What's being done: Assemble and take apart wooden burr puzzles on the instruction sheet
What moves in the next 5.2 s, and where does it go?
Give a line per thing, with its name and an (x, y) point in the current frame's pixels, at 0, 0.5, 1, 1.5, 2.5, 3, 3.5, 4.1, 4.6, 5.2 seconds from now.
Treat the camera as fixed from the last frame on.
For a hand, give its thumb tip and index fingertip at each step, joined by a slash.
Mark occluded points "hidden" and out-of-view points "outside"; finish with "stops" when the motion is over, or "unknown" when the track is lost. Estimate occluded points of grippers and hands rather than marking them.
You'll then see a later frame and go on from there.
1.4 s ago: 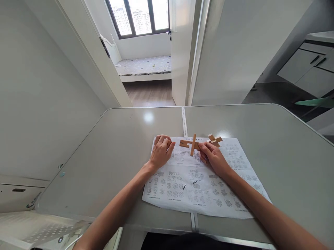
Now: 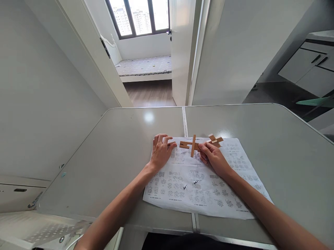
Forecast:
flat notched wooden piece: (190, 146) (187, 152) (191, 155) (191, 155) (187, 158) hidden hidden hidden hidden hidden
flat slotted wooden piece: (193, 146) (190, 152) (188, 155) (188, 156) (190, 158) (190, 159) (189, 157) (189, 158) (189, 159) (191, 161)
left hand: (175, 143)/(173, 140) (186, 157)/(186, 150) (187, 160)/(186, 156) (187, 161)/(186, 157) (188, 162)/(187, 157) (188, 162)/(184, 158) (188, 160)/(183, 158) (188, 161)/(183, 158) (188, 160)/(183, 159) (189, 164)/(185, 162)
right hand: (200, 144)/(204, 153) (197, 149)/(201, 158) (194, 153)/(198, 161) (194, 154)/(201, 161) (194, 156)/(189, 152) (193, 160)/(188, 155) (192, 157)/(187, 155) (192, 161)/(187, 155) (192, 164)/(187, 156) (196, 167)/(185, 157)

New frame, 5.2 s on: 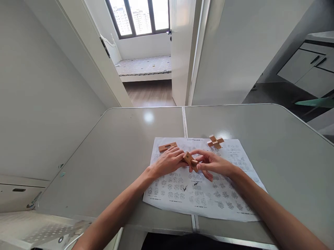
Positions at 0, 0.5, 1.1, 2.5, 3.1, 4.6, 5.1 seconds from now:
flat notched wooden piece: hidden hidden hidden hidden (186, 157) (187, 148) (183, 148)
flat slotted wooden piece: (190, 161) (190, 161) (192, 162) (192, 162) (196, 153) (199, 146) (187, 159)
left hand: (189, 165)/(185, 162) (188, 162)/(184, 162) (189, 164)/(185, 163) (186, 160)/(183, 163) (189, 161)/(184, 162) (184, 153)/(179, 159) (179, 151)/(177, 156)
right hand: (196, 167)/(185, 157) (195, 169)/(183, 156) (197, 164)/(183, 157) (194, 160)/(184, 159) (198, 152)/(190, 155) (201, 145)/(198, 149) (188, 158)/(187, 160)

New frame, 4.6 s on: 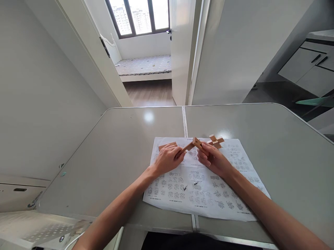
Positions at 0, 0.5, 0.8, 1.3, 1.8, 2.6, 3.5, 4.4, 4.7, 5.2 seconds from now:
flat slotted wooden piece: (168, 145) hidden hidden hidden hidden hidden hidden hidden hidden (161, 141)
flat notched wooden piece: (187, 148) (183, 148) (183, 147) (181, 146) (182, 147) (181, 147) (181, 147) (181, 147) (178, 145) (170, 140)
flat slotted wooden piece: (199, 145) (187, 159) (187, 159) (188, 156) (187, 156) (188, 156) (185, 158) (181, 153) (181, 149) (173, 144)
left hand: (184, 152)/(179, 159) (180, 150)/(177, 155) (179, 150)/(178, 153) (178, 149)/(178, 148) (178, 148)/(178, 147) (177, 147)/(181, 146) (172, 145)/(177, 142) (185, 156)/(182, 143) (182, 153)/(180, 142) (175, 147)/(173, 138)
right hand: (201, 144)/(199, 149) (188, 158)/(187, 160) (188, 158)/(187, 159) (189, 157)/(187, 156) (189, 156)/(187, 156) (189, 156)/(186, 155) (188, 161)/(184, 156) (192, 155)/(187, 154) (195, 150)/(194, 143) (202, 142)/(208, 137)

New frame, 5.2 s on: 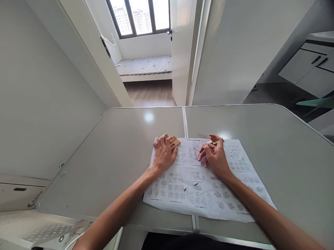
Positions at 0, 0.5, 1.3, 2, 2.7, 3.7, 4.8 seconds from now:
cross-shaped wooden burr puzzle: (216, 142) (214, 140) (189, 151) (185, 154) (189, 165) (187, 162) (187, 153)
left hand: (175, 148)/(174, 138) (177, 149)/(176, 140) (190, 161)/(186, 143) (190, 165)/(186, 148) (193, 180)/(197, 158) (195, 177)/(193, 156) (191, 165)/(191, 145)
right hand: (203, 143)/(208, 138) (204, 143)/(211, 139) (192, 159)/(199, 165) (193, 158)/(188, 156) (194, 168)/(192, 176) (190, 166)/(198, 173) (190, 158)/(192, 168)

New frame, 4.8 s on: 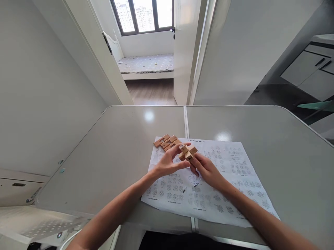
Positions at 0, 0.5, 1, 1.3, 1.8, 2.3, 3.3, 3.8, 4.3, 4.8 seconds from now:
cross-shaped wooden burr puzzle: (188, 153) (187, 157) (186, 156) (185, 157) (187, 157) (187, 156) (188, 160) (199, 202) (200, 204) (191, 166)
left hand: (191, 165)/(192, 144) (194, 167)/(195, 154) (192, 166)/(193, 152) (194, 167)/(193, 150) (197, 169)/(192, 150) (197, 166)/(191, 149) (200, 174)/(192, 152) (211, 228)/(215, 188) (204, 214)/(226, 183) (201, 188)/(200, 150)
right hand: (191, 157)/(193, 168) (192, 161)/(195, 175) (192, 159)/(196, 176) (189, 162)/(189, 173) (192, 158)/(186, 166) (194, 156)/(192, 172) (195, 159)/(197, 175) (198, 189)/(200, 219) (201, 187)/(194, 208) (197, 169)/(196, 180)

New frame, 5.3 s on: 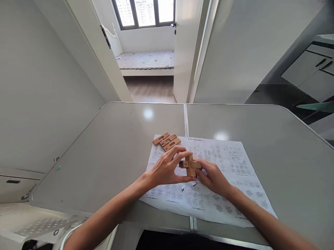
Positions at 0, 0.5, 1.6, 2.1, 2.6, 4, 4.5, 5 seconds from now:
left hand: (196, 182)/(193, 155) (192, 178)/(184, 163) (193, 179)/(182, 168) (192, 176)/(190, 152) (194, 179)/(191, 158) (192, 172)/(196, 162) (195, 178)/(194, 155) (191, 168)/(189, 151)
right hand: (194, 169)/(187, 166) (194, 168)/(187, 162) (195, 168)/(189, 162) (194, 169)/(191, 165) (193, 169)/(191, 170) (193, 171)/(196, 175) (190, 173)/(189, 161) (191, 168)/(189, 172)

